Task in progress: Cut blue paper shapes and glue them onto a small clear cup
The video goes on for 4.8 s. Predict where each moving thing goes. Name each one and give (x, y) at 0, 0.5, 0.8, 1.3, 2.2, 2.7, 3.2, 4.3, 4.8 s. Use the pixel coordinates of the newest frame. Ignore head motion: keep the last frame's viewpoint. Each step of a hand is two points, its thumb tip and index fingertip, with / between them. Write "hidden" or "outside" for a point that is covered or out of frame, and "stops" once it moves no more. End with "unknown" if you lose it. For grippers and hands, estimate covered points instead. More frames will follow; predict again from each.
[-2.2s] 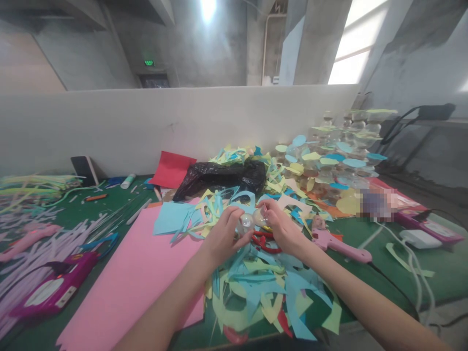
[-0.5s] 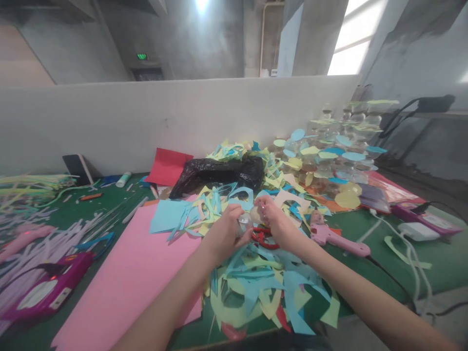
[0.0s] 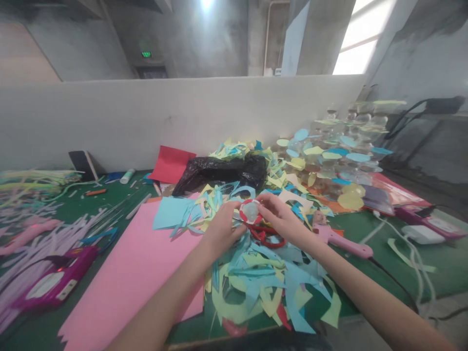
small clear cup with red trim: (247, 214) (247, 217) (248, 216) (242, 226) stops
light blue paper sheet: (173, 212) (173, 212) (173, 212) (180, 211) (181, 190) (246, 209) (247, 208) (252, 214) (255, 218)
left hand: (244, 221)/(244, 206) (253, 229)/(247, 207) (224, 201)/(223, 194) (172, 208)/(163, 201) (167, 187)/(167, 183) (239, 197)/(241, 193) (240, 212)/(242, 199) (240, 209)/(243, 206) (244, 208)/(241, 198)
right hand: (259, 206)/(255, 203) (257, 207)/(254, 206) (261, 201)/(257, 204) (256, 207)/(252, 211) (264, 203)/(259, 201) (261, 213)/(254, 206) (261, 207)/(261, 207) (261, 217)/(254, 217) (269, 216)/(254, 217)

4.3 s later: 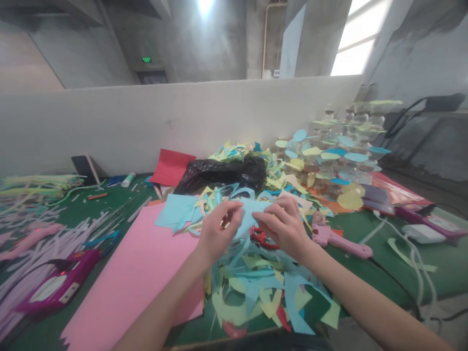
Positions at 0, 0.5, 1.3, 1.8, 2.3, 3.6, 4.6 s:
light blue paper sheet: (250, 215) (253, 219) (250, 214) (248, 206) (252, 207) stops
left hand: (239, 210)/(242, 208) (243, 209)/(241, 200) (241, 208)/(238, 201) (242, 209)/(240, 202) (245, 214)/(246, 208) (247, 218)/(244, 225) (244, 216)/(246, 214)
right hand: (260, 218)/(253, 218) (267, 217)/(252, 218) (258, 221)/(251, 220) (258, 218)/(253, 219) (257, 210)/(253, 214) (258, 208)/(261, 209) (259, 205)/(261, 211)

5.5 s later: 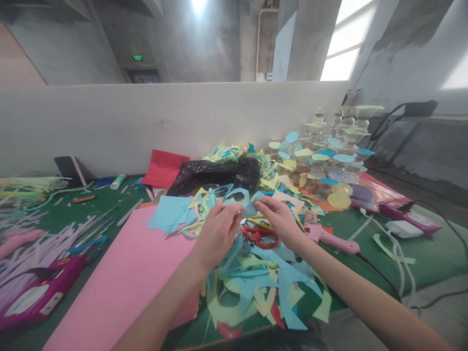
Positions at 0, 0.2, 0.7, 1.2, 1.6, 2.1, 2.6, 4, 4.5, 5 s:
left hand: (239, 218)/(243, 211) (239, 218)/(245, 213) (239, 217)/(242, 209) (241, 218)/(243, 217) (242, 219)/(247, 219) (240, 216)/(242, 219) (239, 216)/(242, 218) (242, 217)/(243, 224) (244, 218)/(245, 225) (246, 222)/(250, 226)
right hand: (256, 204)/(255, 209) (255, 203)/(256, 209) (260, 203)/(257, 207) (252, 210)/(251, 204) (247, 215)/(245, 216) (255, 209)/(256, 202) (255, 211)/(256, 209) (253, 211)/(251, 205) (253, 208)/(252, 225) (256, 206)/(254, 213)

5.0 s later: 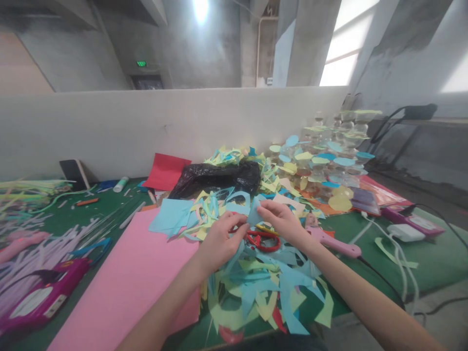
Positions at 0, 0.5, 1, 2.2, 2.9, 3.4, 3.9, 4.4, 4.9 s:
light blue paper sheet: (254, 211) (249, 210) (241, 206) (206, 187) (214, 187) (224, 190) (222, 191) (227, 194) (230, 197)
red and yellow scissors: (262, 236) (262, 236) (262, 236) (262, 210) (259, 223) (256, 221) stops
left hand: (247, 225)/(251, 229) (248, 223)/(247, 225) (235, 212)/(235, 213) (207, 196)/(204, 196) (216, 197)/(213, 199) (225, 202)/(222, 203) (225, 201)/(223, 204) (230, 205)/(228, 207) (232, 207)/(232, 209)
right hand: (258, 209)/(255, 216) (253, 211)/(258, 224) (254, 211)/(252, 215) (253, 217)/(266, 216) (249, 232)/(261, 222) (246, 230)/(259, 224) stops

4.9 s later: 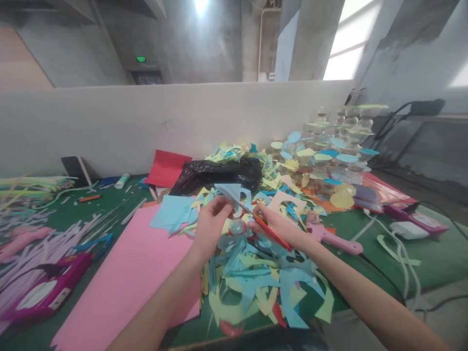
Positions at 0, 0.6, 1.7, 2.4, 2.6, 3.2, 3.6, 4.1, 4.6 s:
light blue paper sheet: (230, 193) (231, 193) (235, 198) (235, 199) (236, 200) (209, 194) (212, 198) (214, 198) (218, 198)
red and yellow scissors: (256, 217) (255, 217) (254, 218) (254, 218) (255, 218) (264, 204) (267, 207) (270, 210) (273, 201)
left hand: (232, 203)/(233, 205) (233, 204)/(233, 207) (235, 202)/(234, 210) (236, 205)/(235, 213) (238, 206)/(237, 213) (219, 196)/(216, 207) (216, 201)/(208, 214) (220, 202)/(211, 217) (221, 203)/(213, 217)
right hand: (245, 226)/(258, 221) (245, 226)/(257, 221) (245, 230)/(256, 221) (244, 228)/(258, 222) (244, 230)/(255, 221) (252, 208)/(266, 212) (268, 212)/(275, 206) (274, 209)/(273, 204) (255, 217)/(253, 210)

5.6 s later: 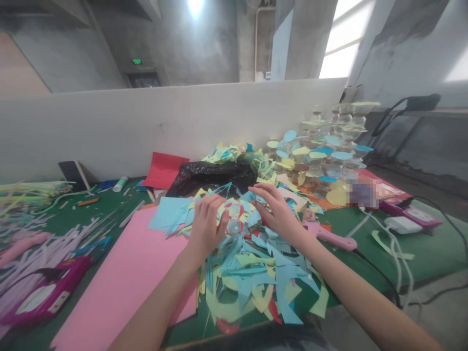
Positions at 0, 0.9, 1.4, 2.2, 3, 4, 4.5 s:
light blue paper sheet: (222, 203) (242, 207) (245, 207) (239, 211) (235, 211) (217, 201) (214, 201)
left hand: (224, 212)/(227, 201) (234, 218)/(237, 203) (233, 218)/(238, 210) (237, 219)/(242, 204) (234, 207)/(228, 209) (216, 197)/(211, 200) (213, 197)/(210, 200)
right hand: (257, 202)/(247, 191) (248, 216)/(242, 201) (248, 213)/(244, 199) (252, 211)/(247, 212) (256, 216)/(248, 210) unknown

